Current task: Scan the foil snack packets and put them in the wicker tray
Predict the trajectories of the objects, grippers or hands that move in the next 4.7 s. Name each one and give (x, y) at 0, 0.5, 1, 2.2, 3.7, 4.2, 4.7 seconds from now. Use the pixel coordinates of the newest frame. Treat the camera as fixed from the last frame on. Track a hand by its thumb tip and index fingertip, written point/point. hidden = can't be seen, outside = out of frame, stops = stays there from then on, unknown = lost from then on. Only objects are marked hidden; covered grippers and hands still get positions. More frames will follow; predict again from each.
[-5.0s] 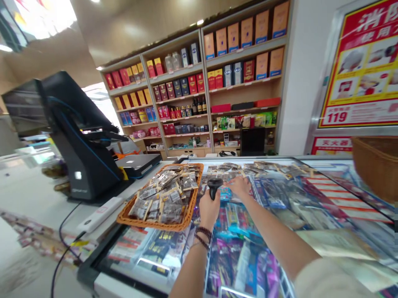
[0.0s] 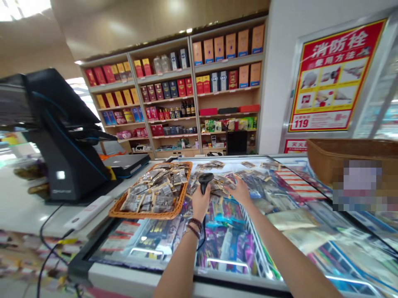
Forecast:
black handheld barcode scanner: hidden (206, 181) (209, 179) (196, 172) (196, 172) (205, 180) (207, 180)
foil snack packet: hidden (239, 187) (234, 176) (228, 175) hidden hidden hidden
right hand: (224, 186)/(231, 176) (233, 187)/(237, 184) (237, 174)/(243, 178) (231, 173)/(236, 177) (228, 184)/(232, 185) (227, 193)/(226, 189) (220, 193)/(224, 187)

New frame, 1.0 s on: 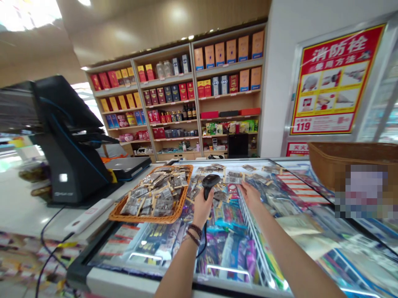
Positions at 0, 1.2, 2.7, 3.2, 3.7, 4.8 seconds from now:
black handheld barcode scanner: (210, 182) (196, 176) (196, 176) (206, 184) (208, 183) (224, 188)
foil snack packet: hidden hidden hidden hidden (219, 191) (238, 180)
left hand: (213, 187)/(210, 197) (199, 181)/(197, 189) (201, 179)/(198, 189) (210, 187)/(207, 196) (211, 188)/(210, 195) (227, 197)/(221, 203)
right hand: (238, 178)/(244, 181) (231, 177)/(237, 181) (229, 188)/(233, 189) (228, 197)/(227, 193) (221, 197)/(225, 190) (243, 176)/(246, 182)

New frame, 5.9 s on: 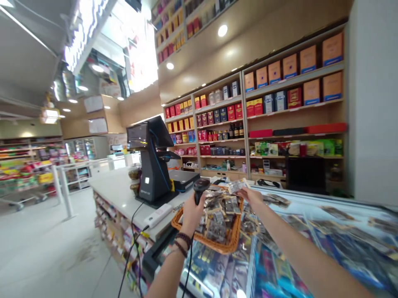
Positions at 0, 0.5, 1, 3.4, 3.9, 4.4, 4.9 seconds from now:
black handheld barcode scanner: (200, 187) (197, 197) (262, 211) (267, 212) (200, 187) (184, 197) (226, 194)
foil snack packet: (235, 187) (232, 205) hidden hidden hidden hidden hidden
foil snack packet: hidden hidden hidden (313, 226) (250, 184) (215, 192) hidden
left hand: (203, 194)/(202, 199) (201, 203)/(198, 210) (267, 219)/(265, 230) (272, 222)/(268, 231) (203, 193)/(202, 200) (186, 202)/(185, 209) (230, 201)/(228, 212)
right hand: (237, 184)/(240, 184) (241, 197)/(243, 201) (329, 234)/(331, 238) (304, 226)/(309, 227) (247, 189)/(250, 190) (218, 191)/(218, 190) (294, 210)/(292, 212)

